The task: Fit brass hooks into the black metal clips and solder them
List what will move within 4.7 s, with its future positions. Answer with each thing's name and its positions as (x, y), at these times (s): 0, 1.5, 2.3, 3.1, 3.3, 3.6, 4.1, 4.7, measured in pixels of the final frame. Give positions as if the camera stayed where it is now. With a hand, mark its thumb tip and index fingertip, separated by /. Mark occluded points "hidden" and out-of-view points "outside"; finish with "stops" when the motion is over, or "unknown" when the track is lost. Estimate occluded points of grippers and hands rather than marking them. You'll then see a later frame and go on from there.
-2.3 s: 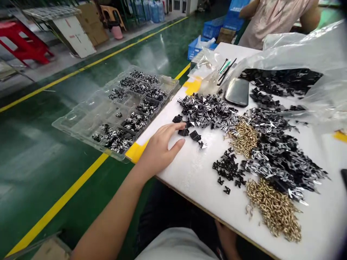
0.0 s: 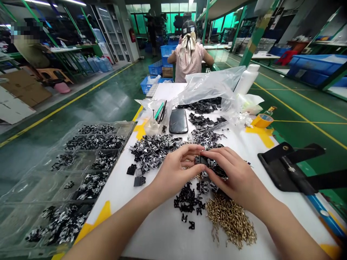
small black clip: (201, 160) (188, 149) (187, 151) (166, 142) (167, 145) (173, 155) (195, 159) (197, 156)
small metal hook piece: hidden hidden hidden hidden hidden (180, 157) (202, 155) (203, 155)
left hand: (205, 166)/(206, 151) (190, 153)/(194, 140) (190, 157)/(195, 142) (175, 141)/(176, 135) (175, 143)/(177, 137) (179, 148)/(183, 144) (197, 163)/(201, 157) (196, 161)/(199, 156)
right hand: (209, 168)/(201, 155) (199, 172)/(191, 165) (199, 172)/(190, 167) (183, 171)/(180, 169) (181, 169)/(181, 173) (185, 162)/(184, 163) (208, 157)/(204, 157) (209, 157)/(207, 156)

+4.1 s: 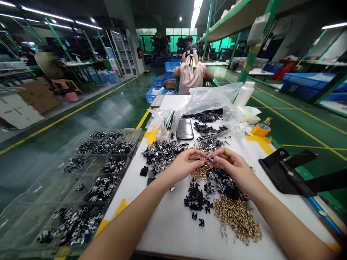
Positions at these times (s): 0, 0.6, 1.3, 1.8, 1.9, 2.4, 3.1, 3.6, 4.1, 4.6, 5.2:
small black clip: (205, 159) (204, 158) (211, 168) (211, 164) (212, 165) (206, 164) (209, 159) (211, 159) (211, 159) (212, 157) (215, 159)
left hand: (206, 164)/(209, 159) (204, 162)/(207, 158) (213, 171)/(216, 161) (213, 166)/(213, 160) (213, 166)/(214, 160) (206, 166)/(210, 155) (214, 164)/(213, 156) (214, 167)/(215, 155) (215, 167)/(215, 155) (213, 159)/(215, 151) (215, 161)/(219, 155)
right hand: (215, 158)/(212, 158) (216, 157)/(215, 157) (215, 165)/(213, 166) (214, 169)/(209, 165) (213, 168)/(210, 165) (216, 169)/(214, 164) (219, 167)/(214, 162) (220, 167)/(214, 162) (220, 168)/(215, 163) (222, 167)/(214, 158) (225, 166)/(219, 159)

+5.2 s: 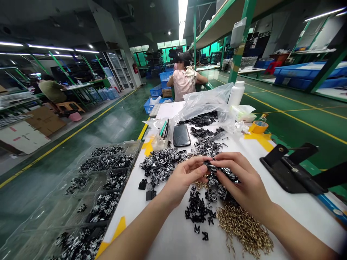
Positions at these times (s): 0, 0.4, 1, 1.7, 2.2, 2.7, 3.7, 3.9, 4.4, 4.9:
small black clip: (209, 165) (209, 165) (210, 173) (208, 168) (206, 170) (211, 174) (217, 186) (217, 186) (217, 186) (216, 183)
blue-handled soldering iron: (325, 200) (325, 200) (325, 200) (325, 200) (325, 200) outside (317, 246) (317, 246) (315, 247) (317, 252)
left hand: (209, 168)/(213, 160) (209, 169)/(211, 158) (205, 178)/(218, 167) (207, 172)/(209, 159) (210, 175)/(210, 163) (213, 179)/(213, 166) (217, 191)/(218, 178) stops
right hand: (220, 171)/(213, 165) (220, 170)/(212, 164) (221, 177)/(215, 170) (276, 161)/(266, 151) (340, 200)/(302, 190) (333, 231)/(315, 205) (300, 245)/(281, 249) (302, 246)/(282, 249) (297, 248)/(279, 251) (310, 256)/(282, 253)

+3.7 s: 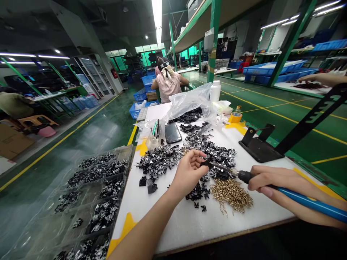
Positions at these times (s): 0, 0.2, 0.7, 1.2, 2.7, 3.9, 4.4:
right hand: (262, 187)/(252, 193) (263, 186)/(252, 193) (261, 189)/(251, 195) (267, 190)/(252, 194) (265, 190)/(256, 198) (270, 192)/(257, 198) (268, 191)/(260, 201)

